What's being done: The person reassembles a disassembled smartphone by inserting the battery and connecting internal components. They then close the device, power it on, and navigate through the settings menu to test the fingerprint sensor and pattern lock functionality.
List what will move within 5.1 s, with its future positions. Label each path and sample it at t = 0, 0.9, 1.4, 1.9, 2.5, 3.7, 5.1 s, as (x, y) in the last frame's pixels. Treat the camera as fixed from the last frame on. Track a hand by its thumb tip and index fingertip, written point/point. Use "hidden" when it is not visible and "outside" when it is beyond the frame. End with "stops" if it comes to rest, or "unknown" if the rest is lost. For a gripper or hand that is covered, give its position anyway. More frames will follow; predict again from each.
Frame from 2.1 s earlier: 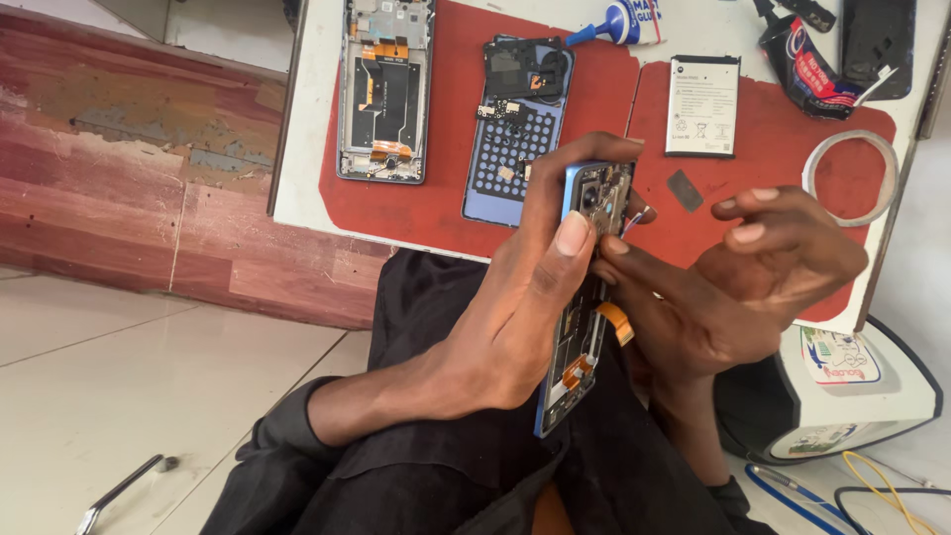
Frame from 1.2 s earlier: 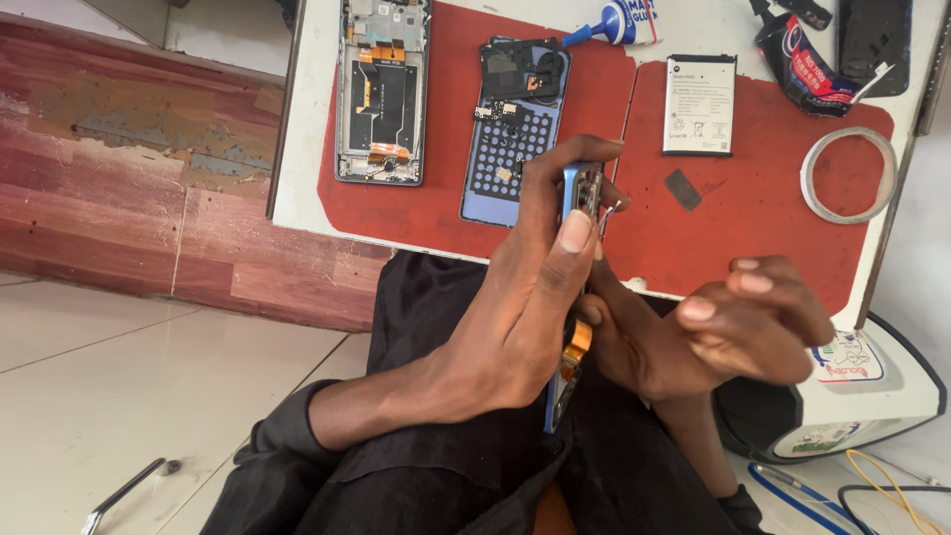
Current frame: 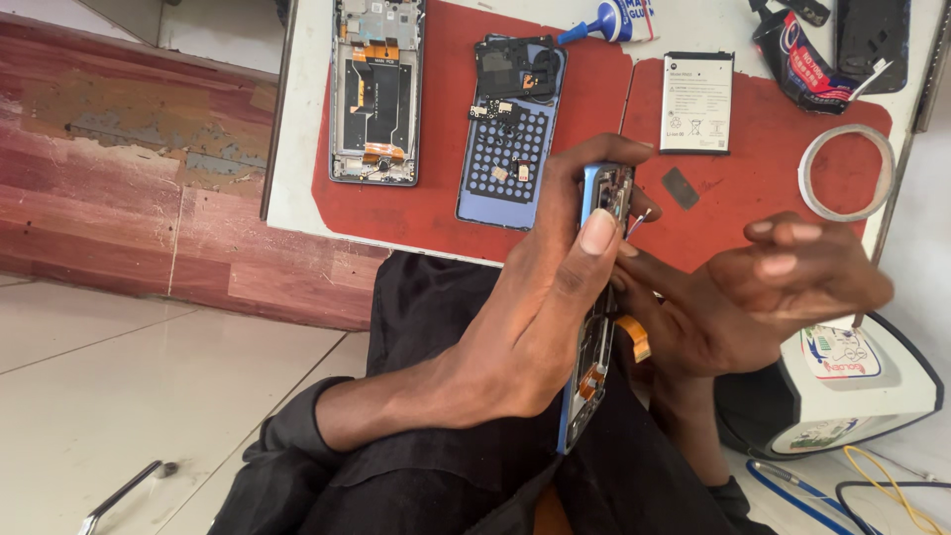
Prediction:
blue smartphone with exposed internals: (597, 305) (575, 294) (591, 285) (583, 277) (588, 257) (593, 253) (589, 244)
left hand: (592, 216)/(620, 163) (561, 199)/(576, 147) (547, 193)/(624, 141) (544, 186)/(611, 159) (561, 216)/(602, 168) (562, 239)/(568, 145) (559, 231)/(552, 154)
right hand: (603, 267)/(632, 251) (603, 257)/(661, 255) (649, 255)/(694, 162) (608, 240)/(630, 183) (585, 265)/(662, 150) (579, 238)/(660, 133) (583, 228)/(677, 130)

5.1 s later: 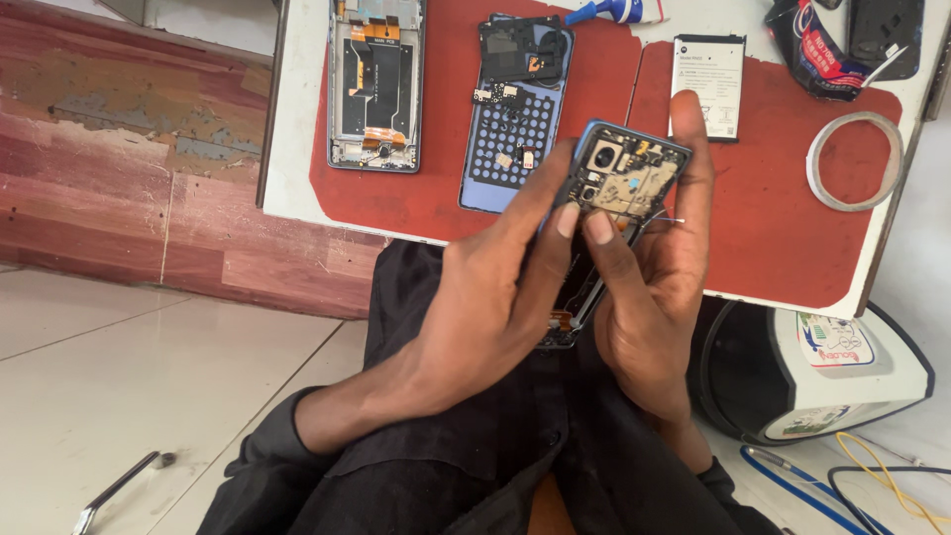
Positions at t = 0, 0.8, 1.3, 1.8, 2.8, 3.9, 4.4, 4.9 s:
blue smartphone with exposed internals: (597, 238) (622, 223) (646, 207) (647, 206) (646, 212) (639, 217) (630, 219) (623, 217)
left hand: (567, 224)/(561, 144) (601, 201)/(599, 128) (631, 183)/(626, 104) (621, 191)/(622, 106) (629, 189)/(628, 107) (631, 194)/(620, 112) (621, 199)/(614, 116) (611, 192)/(598, 107)
right hand: (592, 221)/(691, 120) (629, 184)/(698, 101) (652, 165)/(740, 101) (653, 166)/(740, 103) (679, 187)/(747, 95) (656, 184)/(704, 100) (649, 188)/(688, 122) (650, 186)/(679, 119)

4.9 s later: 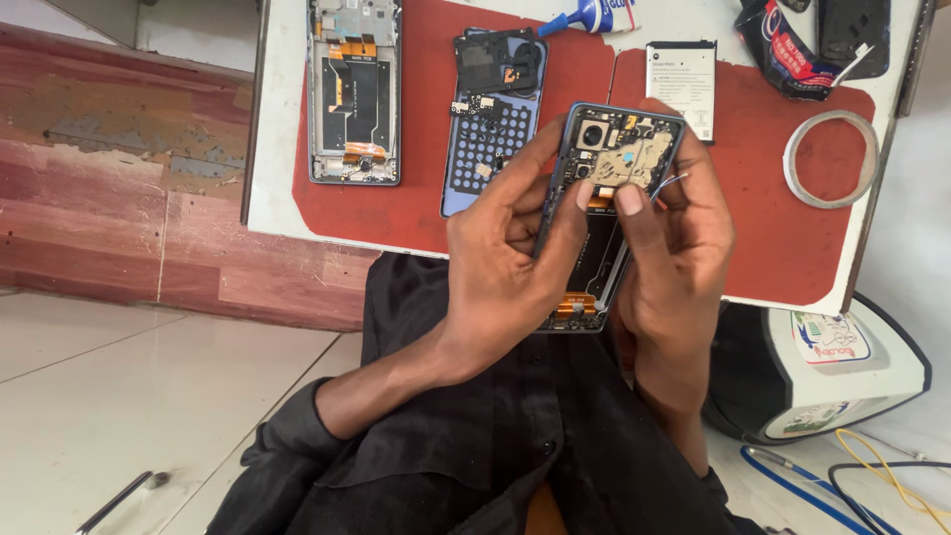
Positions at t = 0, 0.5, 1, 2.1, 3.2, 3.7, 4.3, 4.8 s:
blue smartphone with exposed internals: (597, 221) (597, 219) (596, 217) (575, 215) (570, 212) (562, 218) (566, 221) (569, 224)
left hand: (583, 197)/(566, 115) (582, 195)/(561, 124) (583, 192)/(562, 119) (556, 181)/(551, 110) (546, 169)/(556, 118) (555, 179)/(541, 119) (561, 189)/(541, 125) (560, 189)/(545, 130)
right hand: (622, 190)/(647, 123) (612, 188)/(644, 111) (610, 185)/(633, 117) (581, 180)/(613, 128) (581, 173)/(614, 109) (597, 204)/(612, 118) (613, 197)/(638, 115) (587, 186)/(627, 106)

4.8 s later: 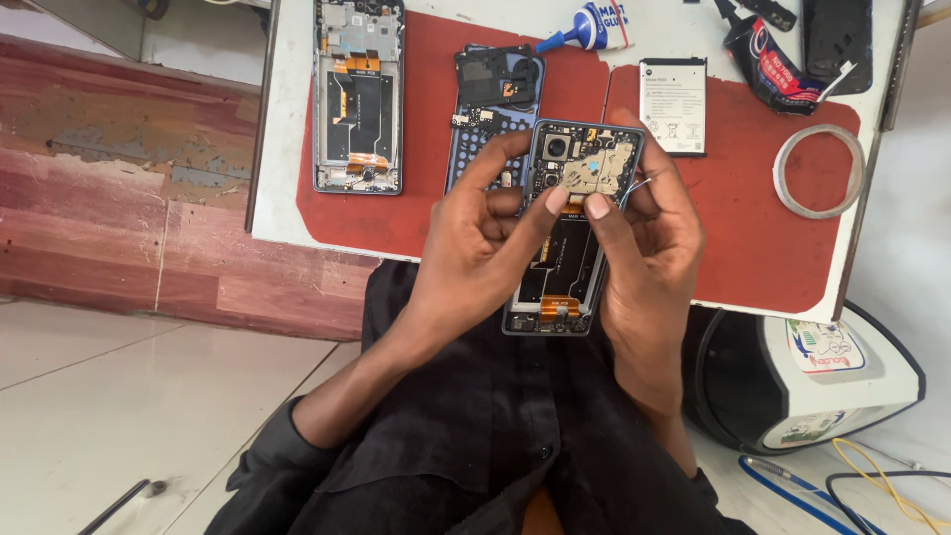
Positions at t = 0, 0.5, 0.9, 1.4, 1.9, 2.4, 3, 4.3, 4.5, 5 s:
blue smartphone with exposed internals: (569, 230) (526, 213) (536, 216) (544, 207) (535, 203) (535, 203) (538, 201) (542, 203) (556, 201) (557, 202)
white-labelled phone battery: (672, 107) (672, 107) (693, 119) (569, 237) (536, 229) (537, 228) (539, 225) (541, 228) (554, 227) (554, 225)
left hand: (561, 197)/(546, 141) (505, 173)/(495, 131) (508, 176)/(503, 127) (517, 170)/(506, 119) (508, 169)/(494, 116) (508, 171)/(496, 116) (513, 167)/(498, 109) (525, 182)/(499, 110) (543, 245)/(494, 111) (529, 214)/(501, 108)
right hand: (587, 194)/(624, 119) (667, 118)/(716, 103) (699, 117)/(718, 116) (588, 251)/(592, 216) (559, 242)/(593, 222) (562, 249)/(599, 180) (572, 243)/(573, 218) (567, 271)/(568, 207) (573, 265)/(580, 205) (579, 264)/(583, 207)

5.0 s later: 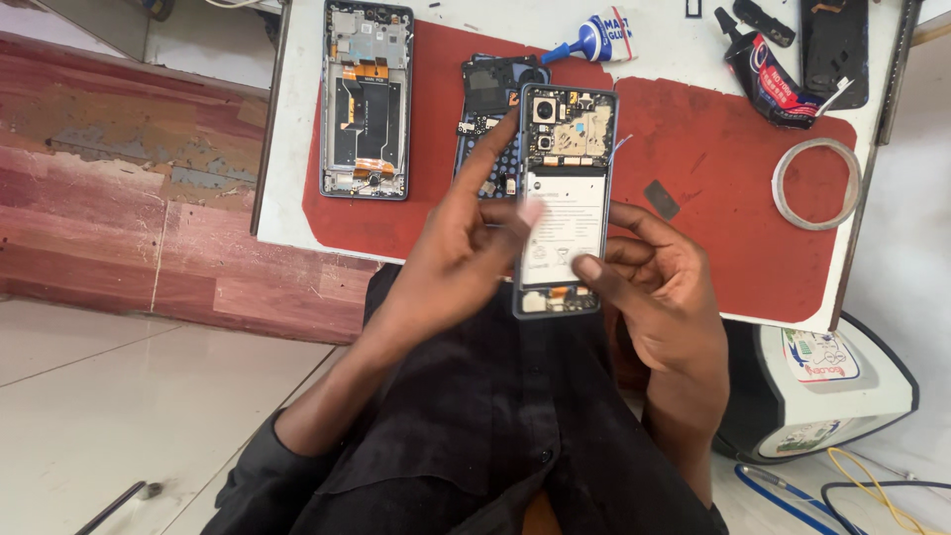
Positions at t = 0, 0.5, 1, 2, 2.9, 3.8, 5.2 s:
blue smartphone with exposed internals: (563, 205) (582, 243) (552, 195) (554, 180) (563, 226) (562, 229) (575, 234)
white-labelled phone battery: (563, 227) hidden hidden (560, 195) (558, 256) (559, 256) (572, 262)
left hand: (537, 216)/(510, 112) (529, 197)/(552, 132) (511, 169)/(516, 133) (467, 144)/(499, 91) (564, 205)/(533, 129) (564, 211)/(536, 138) (566, 208)/(560, 142)
right hand: (583, 266)/(588, 211) (608, 290)/(553, 261) (558, 306)/(602, 255) (549, 282)/(549, 252) (600, 209)/(617, 149) (610, 212)/(610, 152) (615, 207)/(618, 159)

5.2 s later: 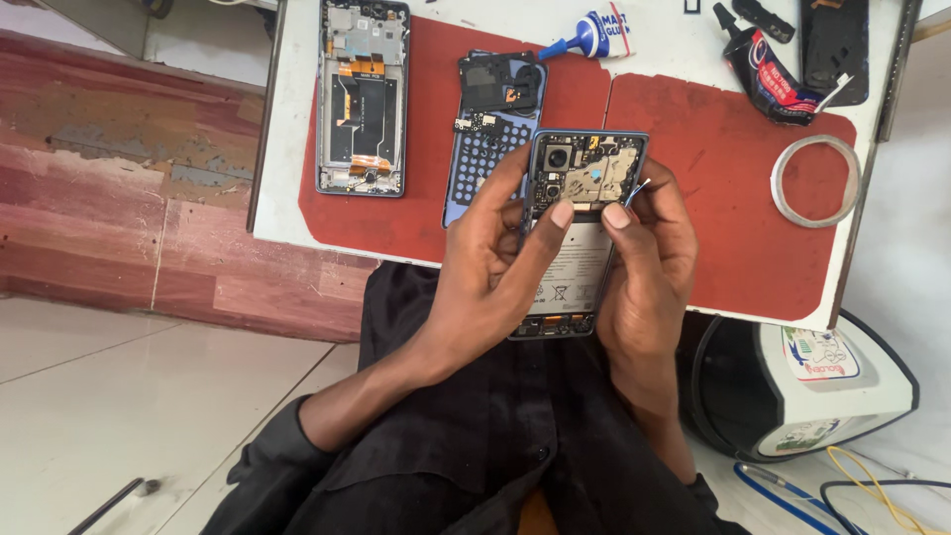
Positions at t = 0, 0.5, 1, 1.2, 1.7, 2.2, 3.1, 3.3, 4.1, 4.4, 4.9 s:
blue smartphone with exposed internals: (572, 238) (571, 244) (565, 239) (542, 229) (544, 226) (562, 227) (572, 260) (574, 284) (593, 311) (593, 310) (594, 318)
white-labelled phone battery: (569, 266) (564, 272) (560, 267) (538, 256) (543, 255) (559, 256) (577, 287) (582, 307) (614, 348) (616, 349) hidden
left hand: (563, 211)/(557, 145) (563, 221)/(553, 154) (562, 210)/(550, 144) (539, 195)/(526, 136) (543, 193)/(522, 124) (543, 208)/(536, 126) (546, 283)/(507, 137) (528, 270)/(554, 272) (573, 267)/(586, 259) (581, 275)/(585, 267) (577, 286)/(587, 284)
right hand: (613, 210)/(616, 161) (574, 212)/(605, 163) (573, 204)/(603, 161) (566, 199)/(577, 143) (576, 195)/(584, 141) (588, 200)/(597, 141) (601, 211)/(584, 168) (587, 224)/(551, 192) (578, 316)/(560, 210) (574, 308)/(560, 216) (586, 312)/(551, 235)

